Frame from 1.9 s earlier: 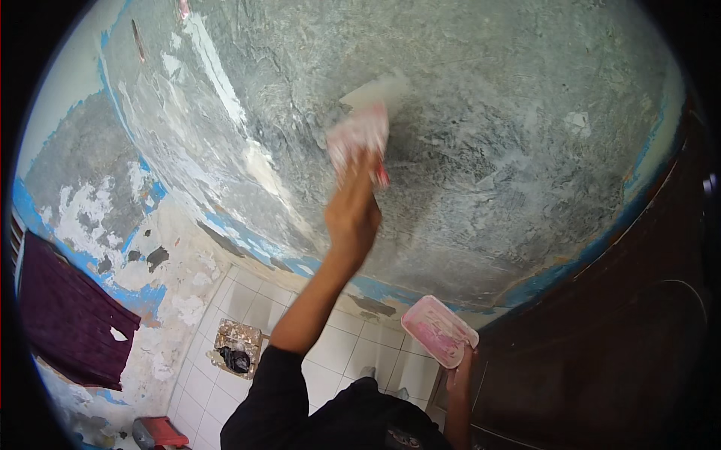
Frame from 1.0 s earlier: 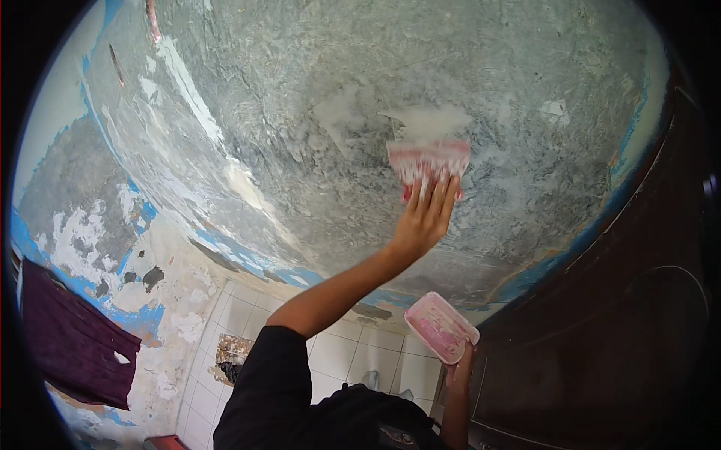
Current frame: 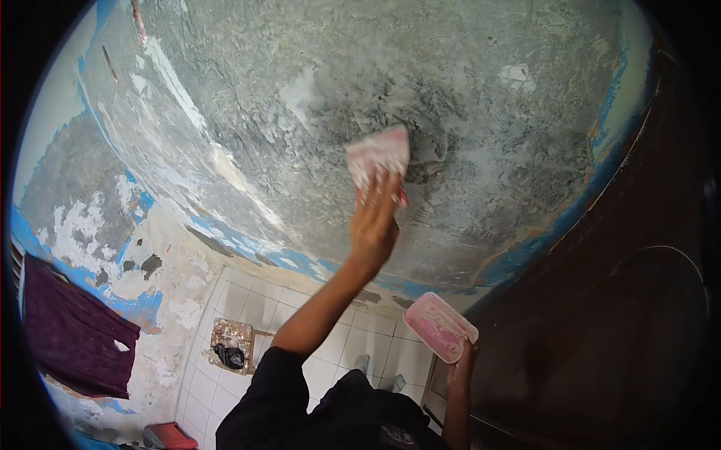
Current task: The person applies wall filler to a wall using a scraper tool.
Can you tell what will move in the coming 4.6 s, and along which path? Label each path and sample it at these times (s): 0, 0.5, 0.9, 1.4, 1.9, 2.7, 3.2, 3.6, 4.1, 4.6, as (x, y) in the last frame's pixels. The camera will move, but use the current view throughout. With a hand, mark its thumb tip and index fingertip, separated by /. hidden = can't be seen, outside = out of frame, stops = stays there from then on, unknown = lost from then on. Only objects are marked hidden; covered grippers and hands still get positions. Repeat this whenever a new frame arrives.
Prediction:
red plastic scraper: (379, 156) (396, 214) (419, 173) (407, 188) (321, 159) (303, 136) (278, 149) (388, 196) (376, 213) (319, 132)
pink plastic filler tray: (439, 327) (438, 327) (440, 326) (445, 327) (448, 332) (446, 332) (436, 325) (424, 322) stops
left hand: (387, 204)/(399, 174) (397, 248)/(409, 224) (431, 212)/(441, 184) (422, 218)/(430, 197) (358, 198)/(349, 168) (332, 179)/(328, 148) (301, 188)/(289, 160) (397, 231)/(405, 204) (387, 241)/(395, 220) (358, 165)/(343, 127)
right hand: (468, 339)/(468, 334) (466, 339)/(468, 332) (468, 339)/(469, 332) (471, 341)/(474, 334) (473, 345)/(474, 338) (472, 347)/(472, 340) (463, 336)/(461, 330) (452, 333)/(448, 325) (457, 329)/(453, 322) (455, 328)/(450, 320)

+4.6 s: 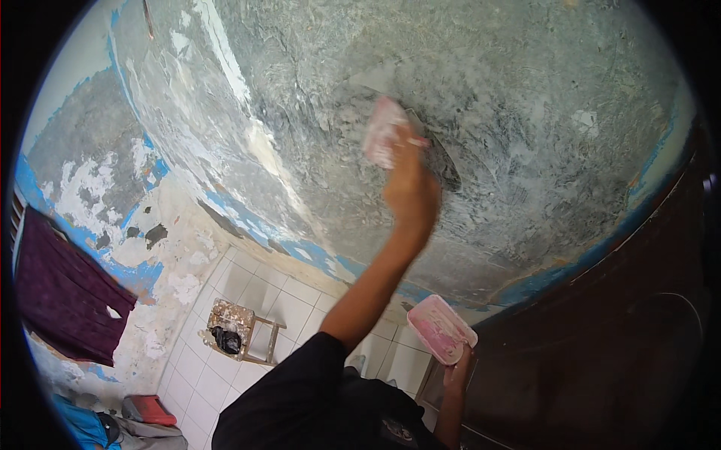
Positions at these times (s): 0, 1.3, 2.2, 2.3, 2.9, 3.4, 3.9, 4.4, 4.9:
red plastic scraper: (385, 130) (314, 81) (263, 116) (245, 96) (291, 106) (266, 123) (327, 158) (317, 173) (322, 137)
pink plastic filler tray: (442, 330) (408, 308) (391, 307) (388, 305) (384, 306) (374, 304) (380, 307) (381, 303) (373, 305)
left hand: (417, 172)/(413, 132) (334, 123)/(331, 83) (266, 154)/(257, 129) (258, 134)/(245, 105) (303, 148)/(304, 122) (281, 160)/(273, 130) (324, 186)/(329, 158) (315, 202)/(325, 179) (330, 171)/(330, 143)
right hand: (469, 344)/(465, 336) (435, 320)/(434, 315) (415, 321)/(421, 317) (411, 317)/(417, 313) (407, 318)/(411, 313) (399, 314)/(405, 310) (402, 319)/(410, 316) (405, 315)/(409, 311) (396, 316)/(403, 312)

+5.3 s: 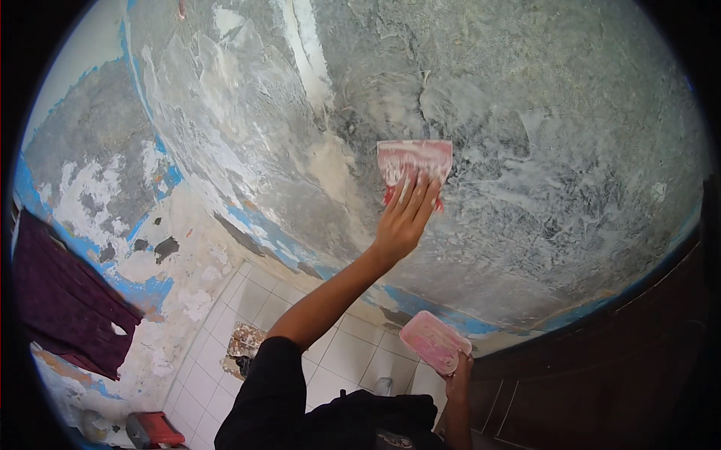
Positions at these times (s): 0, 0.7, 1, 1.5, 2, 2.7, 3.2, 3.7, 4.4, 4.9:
red plastic scraper: (415, 164) (417, 143) (424, 220) (386, 181) (352, 106) (400, 197) (362, 137) (403, 231) (395, 235) (386, 187)
pink plastic filler tray: (435, 342) (437, 344) (438, 348) (435, 343) (425, 345) (431, 343) (428, 344) (438, 350) (434, 345) (441, 356)
left hand: (427, 211)/(433, 185) (417, 187)/(432, 152) (420, 253)/(440, 235) (390, 214)/(404, 192) (354, 158)/(372, 118) (409, 229)/(417, 209) (372, 190)/(376, 153) (404, 260)/(416, 242) (396, 266)/(404, 244) (390, 218)/(403, 200)
right hand: (461, 351)/(462, 348) (462, 353)/(462, 348) (464, 358)/(466, 354) (461, 352)/(464, 348) (452, 352)/(454, 348) (457, 351)/(458, 347) (454, 352)/(456, 348) (464, 359)/(465, 354) (461, 354)/(463, 348) (467, 366)/(468, 362)

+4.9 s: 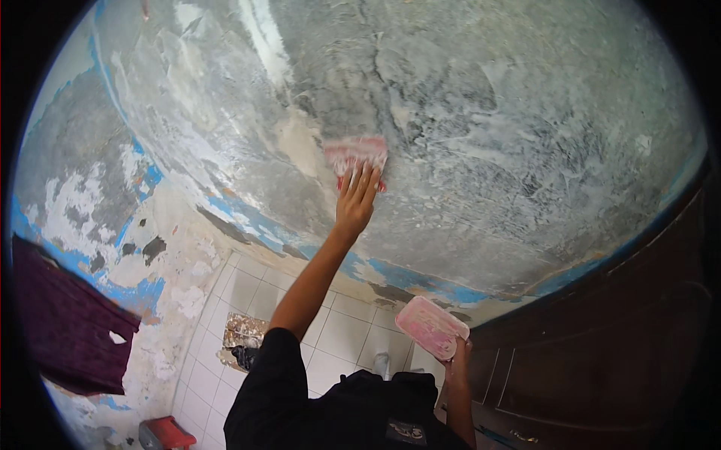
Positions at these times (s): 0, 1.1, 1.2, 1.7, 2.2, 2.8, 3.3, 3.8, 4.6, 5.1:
red plastic scraper: (356, 157) (449, 307) (460, 315) (466, 320) (469, 313) (461, 303) (469, 308) (475, 312) (475, 313) (475, 298)
pink plastic filler tray: (431, 327) (449, 326) (453, 328) (458, 335) (459, 330) (455, 323) (456, 324) (461, 322) (463, 322) (464, 315)
left hand: (363, 188)/(374, 168) (436, 315)/(442, 306) (446, 319)/(454, 311) (450, 325)/(465, 319) (453, 320)/(468, 313) (451, 299)/(456, 293) (453, 309)/(464, 301) (460, 313)/(476, 307) (464, 326)/(478, 315) (463, 292)/(465, 284)
right hand: (459, 337)/(460, 332) (473, 332)/(475, 321) (481, 332)/(479, 321) (485, 332)/(481, 322) (489, 326)/(484, 318) (491, 320)/(485, 316) (487, 318)/(481, 313) (491, 317)/(484, 311) (496, 314)/(484, 311) (502, 314)/(491, 309)

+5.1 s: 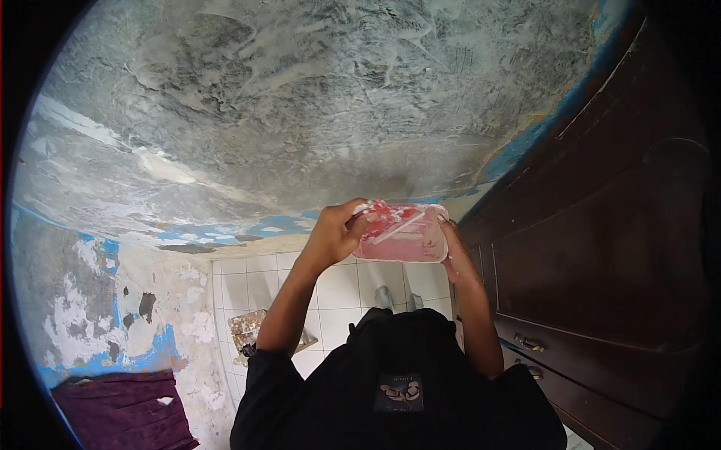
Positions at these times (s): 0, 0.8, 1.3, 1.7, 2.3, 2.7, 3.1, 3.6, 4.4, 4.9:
red plastic scraper: (389, 219) (395, 145) hidden (537, 2) hidden hidden (544, 11) outside (569, 34) (578, 50)
pink plastic filler tray: (402, 235) (414, 220) (438, 234) (443, 247) (435, 252) (438, 255) (432, 262) (426, 263) stops
left hand: (371, 218)/(371, 208) (370, 161)/(370, 144) unknown
right hand: (443, 220)/(432, 217) (456, 218)/(449, 213) (477, 238)/(470, 233) (480, 248)/(476, 241) (469, 251)/(467, 245) (471, 252)/(470, 247) (462, 259)/(465, 255) (456, 261)/(460, 255) stops

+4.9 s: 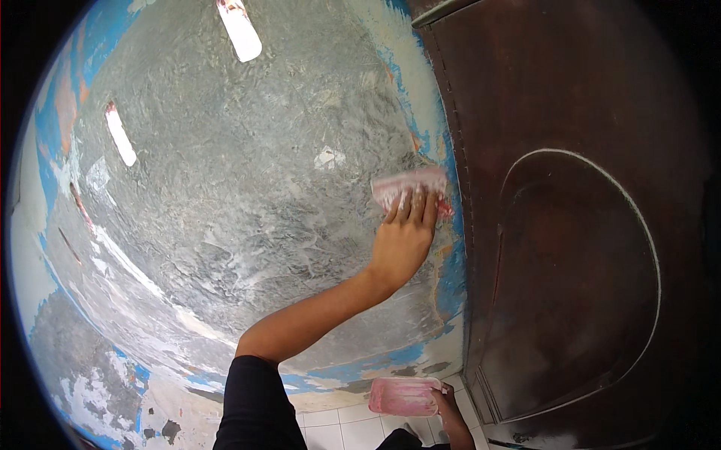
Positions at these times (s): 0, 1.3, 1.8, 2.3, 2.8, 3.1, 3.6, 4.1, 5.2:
red plastic scraper: (411, 189) (395, 160) (367, 130) (358, 117) (327, 96) (403, 188) (384, 209) (407, 184) (371, 152)
left hand: (420, 217)/(432, 183) (406, 201)/(416, 173) (393, 166)/(392, 133) (375, 162)/(386, 126) (357, 139)/(353, 99) (416, 220)/(421, 191) (385, 236)/(402, 211) (416, 219)/(425, 192) (383, 191)/(392, 157)
right hand: (430, 389)/(439, 385) (429, 396)/(437, 388) (425, 397)/(435, 388) (429, 394)/(440, 385) (428, 397)/(439, 387) (427, 400)/(438, 391) stops

